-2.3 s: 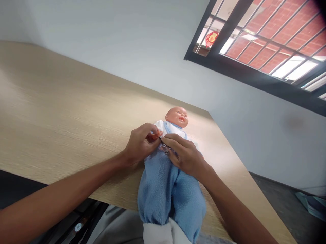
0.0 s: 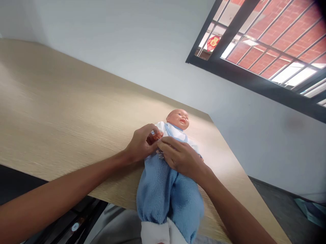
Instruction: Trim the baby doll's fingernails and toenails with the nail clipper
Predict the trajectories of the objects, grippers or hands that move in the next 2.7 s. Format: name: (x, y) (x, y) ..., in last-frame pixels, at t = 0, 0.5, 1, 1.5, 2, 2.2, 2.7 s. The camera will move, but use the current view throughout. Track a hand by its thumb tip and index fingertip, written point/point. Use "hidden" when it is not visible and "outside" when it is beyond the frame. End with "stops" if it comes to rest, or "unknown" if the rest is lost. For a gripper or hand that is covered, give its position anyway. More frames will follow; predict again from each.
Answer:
metal nail clipper: (160, 153) (167, 146) (167, 147) (165, 150) (165, 151) (167, 147) (209, 143)
baby doll in blue overalls: (170, 172) (170, 171) (170, 172) (170, 172) (170, 172) (171, 172) (171, 165)
left hand: (161, 141)/(159, 136) (162, 139)/(155, 137) (162, 139)/(157, 137) (163, 140)/(159, 137) (163, 140)/(157, 135) (161, 140)/(161, 131) (152, 146)/(157, 146)
right hand: (165, 148)/(158, 149) (167, 148)/(164, 140) (168, 146)/(160, 141) (168, 146)/(158, 143) (167, 147)/(157, 146) (169, 146)/(162, 143) (206, 144)/(207, 142)

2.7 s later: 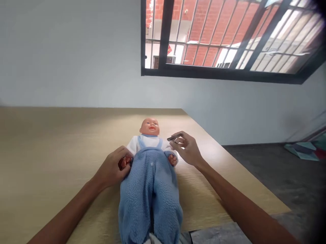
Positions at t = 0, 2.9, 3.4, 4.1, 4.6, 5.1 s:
metal nail clipper: (173, 139) hidden hidden (173, 229) (169, 222) (165, 224)
baby doll in blue overalls: (150, 173) (150, 161) stops
left hand: (127, 163)/(131, 161) (156, 217)/(155, 195) (158, 219)/(155, 196) (156, 216)/(156, 195) (158, 217)/(158, 196) (159, 217)/(159, 197)

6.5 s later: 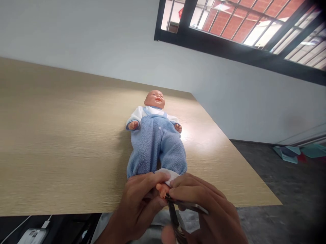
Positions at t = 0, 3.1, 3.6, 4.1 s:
metal nail clipper: (178, 210) (153, 220) (177, 176) (166, 166)
baby doll in blue overalls: (156, 141) (152, 139) (152, 139) (149, 138)
left hand: (166, 196)/(171, 180) (164, 197)/(175, 182) (161, 189)/(174, 180) (161, 187)/(164, 201)
right hand: (159, 224)/(168, 201) (143, 214)/(150, 211) (160, 181)/(172, 172) (151, 176)/(162, 177)

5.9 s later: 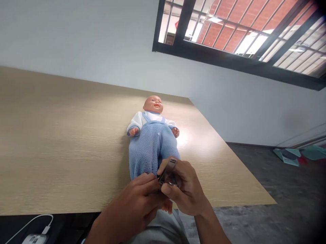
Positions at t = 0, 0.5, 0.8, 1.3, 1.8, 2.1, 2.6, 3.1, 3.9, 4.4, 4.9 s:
metal nail clipper: (168, 171) (171, 172) (171, 175) (177, 183) (169, 209) (168, 209) (165, 211) (161, 202) (161, 205) (159, 208) (158, 207)
left hand: (156, 197)/(167, 206) (161, 197)/(167, 208) (158, 193)/(162, 203) (158, 189)/(152, 185) (155, 190)/(156, 190) (151, 189)/(157, 189) (154, 188)/(156, 190) (156, 191)/(156, 189) stops
right hand: (159, 186)/(161, 178) (164, 185)/(163, 176) (168, 191)/(162, 180) (180, 200)/(176, 180) (168, 228)/(164, 205) (166, 221)/(161, 202) (163, 221)/(156, 208) (162, 206)/(160, 213) (162, 212)/(159, 213) (164, 206)/(157, 215) (163, 206)/(157, 213)

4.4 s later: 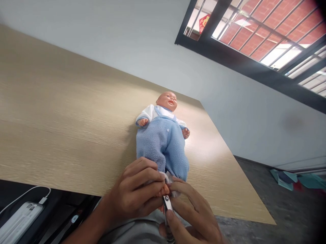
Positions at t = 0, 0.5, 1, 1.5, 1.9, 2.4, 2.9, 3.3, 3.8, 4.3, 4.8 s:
metal nail clipper: (168, 208) (167, 206) (166, 208) (164, 208) (164, 208) (171, 212) (163, 210) stops
left hand: (166, 191)/(166, 190) (165, 190)/(165, 188) (164, 187)/(167, 190) (165, 188)/(166, 189) (164, 187)/(165, 188) (163, 189)/(163, 182) stops
right hand: (172, 207)/(166, 215) (172, 206)/(166, 212) (166, 210)/(165, 214) (168, 209)/(160, 219) (169, 211)/(158, 220) (170, 219)/(172, 215) (169, 208)/(163, 223) (170, 204)/(159, 217) (164, 210)/(159, 223) (159, 216)/(159, 218) (164, 211)/(160, 218)

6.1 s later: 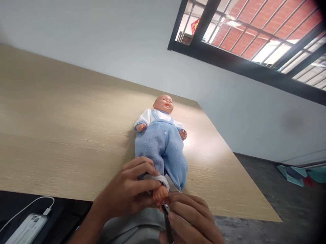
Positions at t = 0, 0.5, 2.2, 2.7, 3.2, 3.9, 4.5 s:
metal nail clipper: (167, 218) (183, 210) hidden (181, 237) (182, 238) (192, 235) (188, 236)
baby doll in blue overalls: (160, 142) (163, 142) (168, 144) stops
left hand: (161, 193)/(162, 188) (157, 200)/(157, 198) (174, 206)/(176, 207) (170, 207)/(176, 207) (174, 206)/(180, 208) (169, 206)/(177, 207) (169, 207)/(180, 207)
right hand: (167, 232)/(168, 220) (177, 220)/(180, 202) unknown

